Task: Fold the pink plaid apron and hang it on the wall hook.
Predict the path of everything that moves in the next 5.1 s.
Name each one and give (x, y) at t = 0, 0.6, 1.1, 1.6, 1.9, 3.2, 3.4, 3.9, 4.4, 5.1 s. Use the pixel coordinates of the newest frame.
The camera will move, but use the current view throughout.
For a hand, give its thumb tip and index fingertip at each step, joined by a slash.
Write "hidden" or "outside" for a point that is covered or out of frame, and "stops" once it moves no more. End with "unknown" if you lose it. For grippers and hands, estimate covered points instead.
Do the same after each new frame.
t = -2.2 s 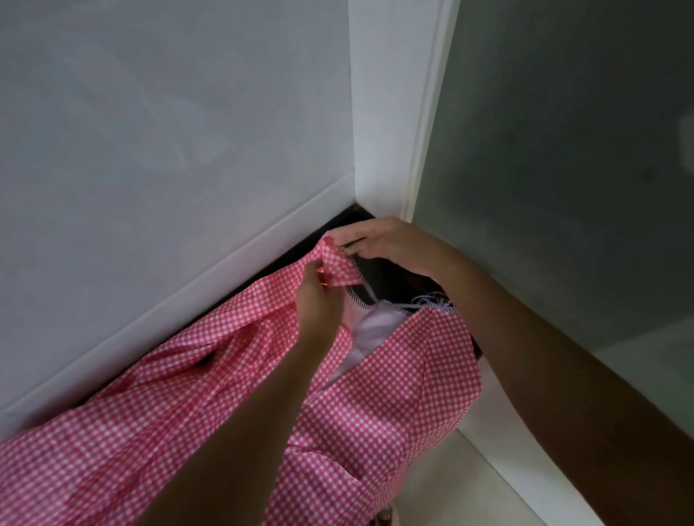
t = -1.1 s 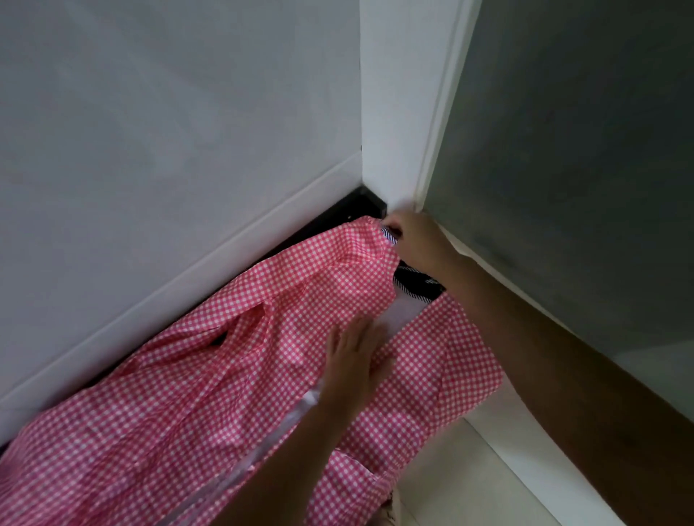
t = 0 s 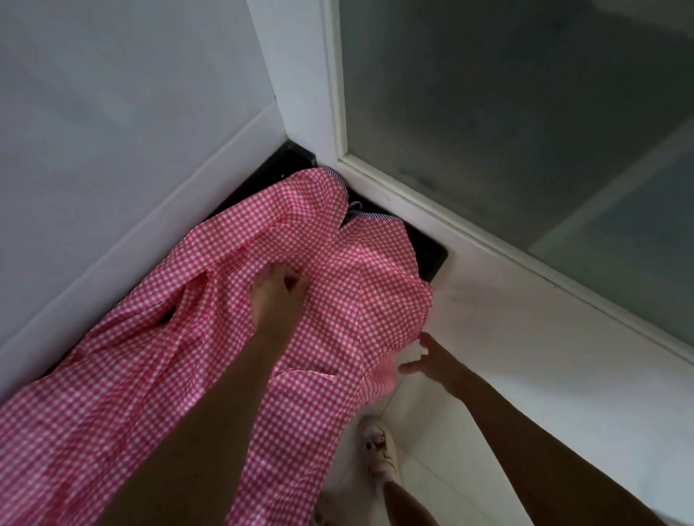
pink plaid apron: (206, 363) (226, 384) (229, 379) (234, 425) (230, 424) outside outside (243, 388) (259, 375) (246, 387)
left hand: (304, 276)/(297, 281) (366, 350)/(330, 309) (363, 351)/(326, 306) (450, 456)/(469, 408) (433, 424)/(434, 424) (299, 495)/(259, 413) (267, 395)/(273, 337) (261, 301)/(265, 288) (255, 316)/(262, 303) (262, 298)/(242, 289)
right hand: (398, 371)/(409, 336) (398, 369)/(409, 321) (489, 399)/(487, 404) (454, 453)/(459, 438) (454, 472)/(462, 445) (381, 470)/(344, 469) (336, 387)/(359, 333) (424, 347)/(409, 304) (446, 349)/(441, 356) (384, 289)/(376, 275)

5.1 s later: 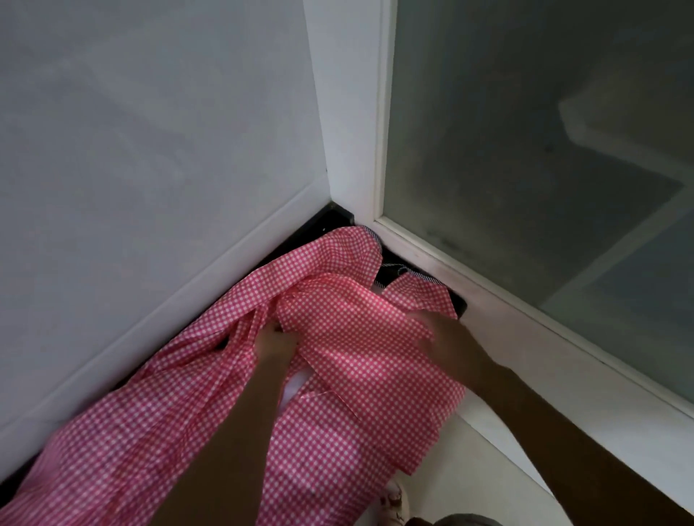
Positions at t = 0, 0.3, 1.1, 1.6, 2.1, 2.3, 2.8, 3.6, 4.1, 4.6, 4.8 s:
pink plaid apron: (284, 412) (261, 410) (264, 414) (243, 443) (230, 477) (204, 496) (254, 452) (259, 414) (255, 410) (243, 390) (246, 383)
left hand: (301, 333)/(283, 324) (248, 304)/(236, 293) (287, 259)/(289, 280) (314, 369)/(299, 339) (251, 379)/(231, 391) (312, 392)/(305, 418) (324, 367)/(308, 345) (265, 316)/(259, 321) (236, 314)/(226, 324) (343, 326)/(311, 298) (347, 324)/(315, 296)
right hand: (410, 330)/(403, 318) (336, 368)/(321, 325) (343, 368)/(324, 329) (340, 332)/(342, 367) (371, 384)/(370, 376) (378, 390)/(374, 379) (363, 385)/(396, 397) (409, 317)/(409, 330) (408, 305)/(408, 308) (347, 318)/(363, 299) (310, 281)/(332, 288)

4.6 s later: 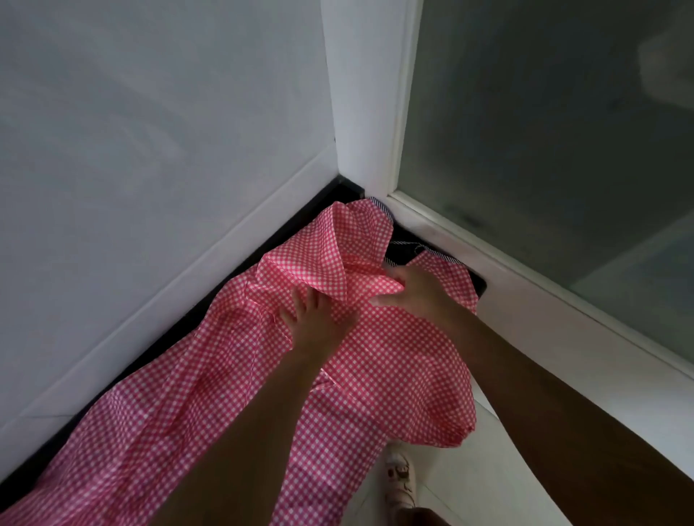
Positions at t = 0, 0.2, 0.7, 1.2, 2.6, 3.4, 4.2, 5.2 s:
pink plaid apron: (255, 380) (257, 372) (240, 399) (237, 380) (211, 487) outside (196, 512) outside
left hand: (358, 311)/(321, 280) (362, 309)/(326, 279) (356, 299)/(317, 269) (341, 301)/(295, 255) outside outside outside outside
right hand: (364, 302)/(379, 282) (322, 264)/(345, 270) (290, 227)/(320, 242) (317, 193)/(320, 169) outside outside outside outside

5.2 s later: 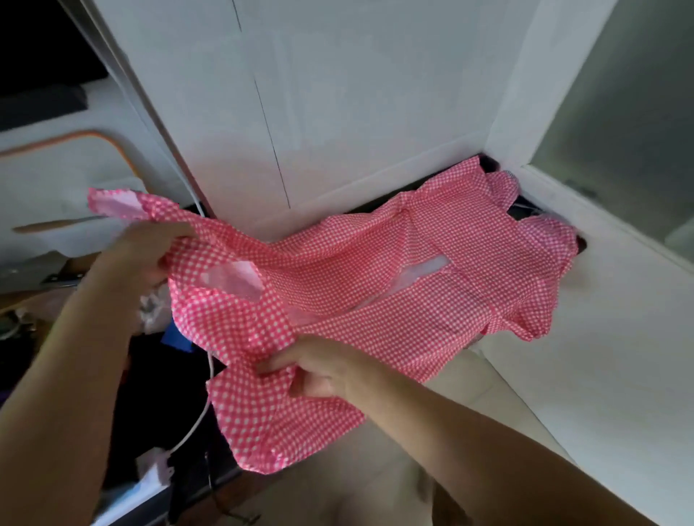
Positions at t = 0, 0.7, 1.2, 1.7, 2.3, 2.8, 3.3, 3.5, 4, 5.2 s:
pink plaid apron: (374, 298) (424, 267) (470, 236) (451, 233) (440, 240) (456, 236) (452, 245) (453, 246) (456, 247) (454, 253)
left hand: (196, 227)/(197, 228) (432, 158)/(427, 161) (499, 147)/(484, 151) (543, 221)/(531, 206) (527, 254)/(510, 216) (468, 258)/(448, 241) (404, 248)/(404, 234) (404, 264)/(399, 243) (424, 288)/(418, 256) (339, 262)/(368, 247)

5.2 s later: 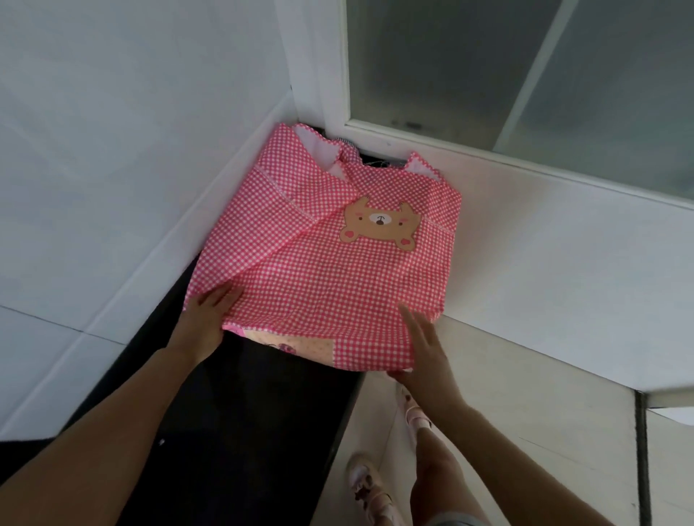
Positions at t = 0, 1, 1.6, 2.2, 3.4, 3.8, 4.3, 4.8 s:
pink plaid apron: (331, 260) (329, 310) (328, 322) (328, 292) (344, 266) (334, 292) (329, 289) (319, 286)
left hand: (210, 339)/(235, 299) (253, 318)/(250, 336) (283, 285)/(268, 289) (234, 313)/(232, 306) (313, 238)/(291, 193) (289, 249)/(282, 251) (357, 258)/(338, 232) (353, 294)/(331, 273)
right hand: (380, 364)/(398, 306) (450, 265)/(441, 261) (426, 258)/(419, 254) (420, 228)/(415, 228) (403, 202)/(416, 206) (407, 236)/(397, 238) (400, 222)/(396, 224) (405, 332)/(407, 335)

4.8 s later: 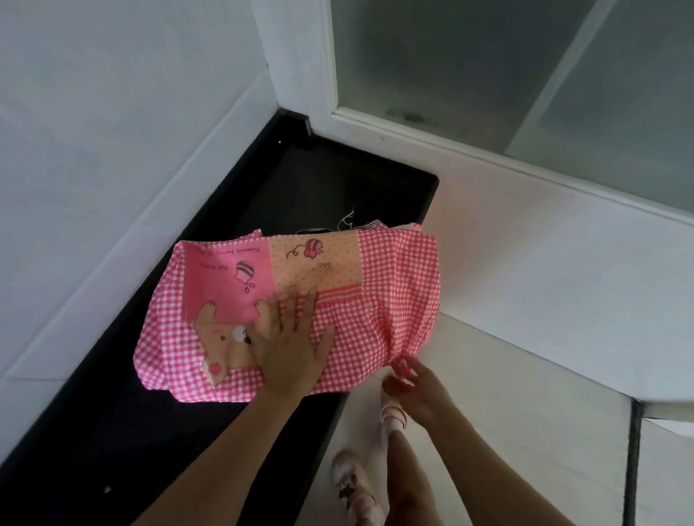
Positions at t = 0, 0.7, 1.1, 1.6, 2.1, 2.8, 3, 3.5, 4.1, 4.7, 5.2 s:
pink plaid apron: (293, 309) (274, 292) (276, 281) (293, 257) (295, 245) (311, 232) (278, 231) (288, 254) (302, 246) (326, 249) (327, 250)
left hand: (330, 325)/(307, 296) (295, 307)/(260, 284) (310, 285)/(260, 267) (313, 262)/(268, 248) (322, 253)/(265, 238) (240, 248)/(243, 259) (169, 258)/(231, 255) (259, 275)/(225, 284) (278, 256)/(268, 216) (310, 257)/(294, 233) (300, 250)/(291, 222)
right hand: (389, 362)/(391, 363) (443, 200)/(433, 190) (421, 245)/(423, 263) (419, 207)/(425, 214) (416, 168)/(402, 189) (365, 166)/(361, 177) (278, 290)/(247, 258) (310, 337)/(273, 276) (334, 282)/(325, 270) (369, 242)/(364, 209) (378, 228)/(368, 238)

